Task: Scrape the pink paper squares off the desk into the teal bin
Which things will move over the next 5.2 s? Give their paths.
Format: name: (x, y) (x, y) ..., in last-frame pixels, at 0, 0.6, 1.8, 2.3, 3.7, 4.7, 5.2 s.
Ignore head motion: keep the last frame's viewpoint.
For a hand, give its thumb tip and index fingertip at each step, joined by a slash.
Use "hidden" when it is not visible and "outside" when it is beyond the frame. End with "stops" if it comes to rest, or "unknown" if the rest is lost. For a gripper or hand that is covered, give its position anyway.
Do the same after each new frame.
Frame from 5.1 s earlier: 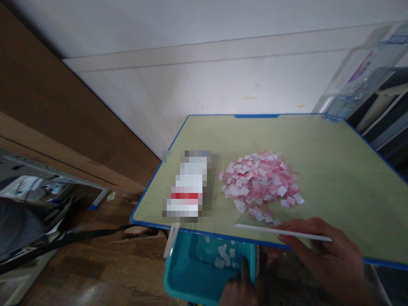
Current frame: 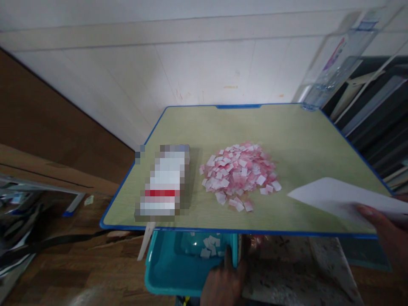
white plastic scraper: (341, 200) (337, 209) hidden hidden (340, 223) (350, 216) (342, 207)
pink paper square: hidden hidden hidden (287, 218) (288, 229) hidden hidden
right hand: (352, 205)/(371, 205) (341, 211)/(355, 209) unknown

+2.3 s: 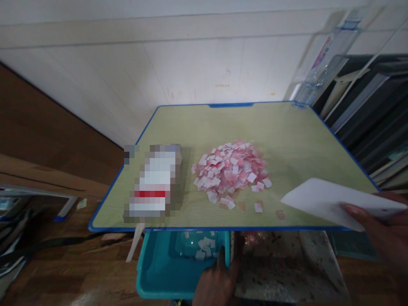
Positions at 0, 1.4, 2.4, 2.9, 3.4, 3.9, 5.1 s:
white plastic scraper: hidden (328, 218) (335, 210) (329, 202) (324, 196) (323, 209) (240, 214)
pink paper square: (280, 214) (280, 225) hidden hidden hidden hidden hidden
whitish paper square: (258, 207) (258, 207) (258, 207) (264, 209) (268, 211) (268, 211) (203, 221)
pink paper square: hidden hidden (267, 204) (271, 207) (275, 210) (277, 215) hidden
left hand: (224, 291)/(240, 251) (226, 289)/(238, 254) (225, 287)/(241, 245) (225, 289)/(241, 246) (226, 288)/(241, 246) (224, 288)/(238, 251) (232, 274)/(246, 244)

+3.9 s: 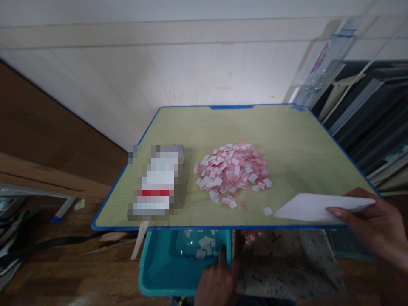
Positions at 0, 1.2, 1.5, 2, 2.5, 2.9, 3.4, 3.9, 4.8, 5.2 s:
white plastic scraper: (322, 208) (242, 212) (234, 207) (230, 214) (218, 215) (225, 214) (215, 217) (265, 221) (243, 216) (252, 215)
whitish paper square: (268, 211) (206, 219) (193, 219) (185, 227) (178, 233) hidden hidden hidden hidden hidden
left hand: (225, 287)/(239, 251) (233, 273)/(247, 243) (237, 267)/(246, 245) (238, 267)/(246, 244) (240, 269)/(247, 243) (239, 267)/(247, 243) (240, 267)/(247, 242) (234, 277)/(246, 242) (227, 277)/(241, 237) (229, 277)/(241, 239)
right hand: (329, 209)/(343, 212) (245, 216)/(247, 215) (235, 209)/(240, 208) (232, 216)/(237, 217) (220, 215)/(226, 215) (225, 215)/(231, 215) (219, 219)/(218, 221) (265, 223)/(257, 221) (249, 218)/(245, 220) (259, 218)/(252, 217)

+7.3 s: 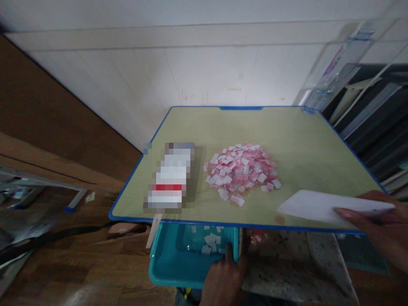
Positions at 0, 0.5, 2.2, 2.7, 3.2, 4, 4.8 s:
white plastic scraper: (331, 207) (326, 216) (320, 205) (325, 214) (287, 195) (292, 192) (319, 199)
right hand: (339, 209)/(349, 211) (335, 213)/(345, 219) (326, 202)/(336, 206) (332, 211)/(339, 213) (292, 197)/(298, 196) (294, 195)/(301, 193) (318, 201)/(325, 199)

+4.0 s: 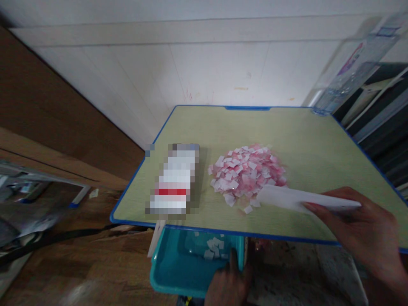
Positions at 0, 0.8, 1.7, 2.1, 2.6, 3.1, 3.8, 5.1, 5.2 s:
white plastic scraper: (305, 201) (336, 209) (297, 220) (280, 224) (261, 211) (289, 211) (296, 218) (295, 210) (285, 209)
whitish paper square: hidden (271, 200) (248, 218) (237, 226) (215, 230) stops
right hand: (307, 204)/(315, 203) (335, 213)/(343, 210) unknown

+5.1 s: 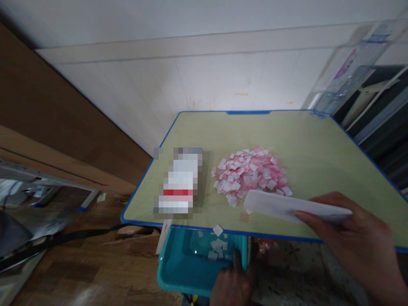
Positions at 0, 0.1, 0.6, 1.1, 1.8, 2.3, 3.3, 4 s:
white plastic scraper: (295, 208) (285, 208) (280, 219) (315, 229) (337, 211) (307, 202) (318, 210) (320, 204)
pink paper square: (244, 218) (244, 218) (245, 219) (262, 226) (278, 219) stops
left hand: (244, 283)/(259, 251) (244, 280)/(258, 250) (244, 285)/(259, 250) (244, 285)/(258, 247) (244, 291)/(255, 254) (244, 286)/(253, 257) (242, 287)/(254, 253) (239, 286)/(253, 252)
right hand: (296, 211)/(297, 212) (290, 210)/(293, 212) (282, 223)/(278, 222) (316, 236)/(306, 230) (342, 216)/(354, 214) (315, 201)/(327, 206) (323, 212)/(329, 212) (328, 206)/(343, 209)

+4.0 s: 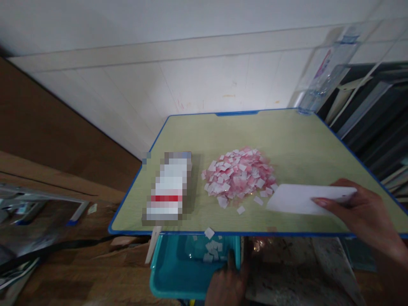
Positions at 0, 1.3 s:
white plastic scraper: (307, 199) (288, 222)
right hand: (314, 200)/(328, 203) (292, 224)/(292, 223)

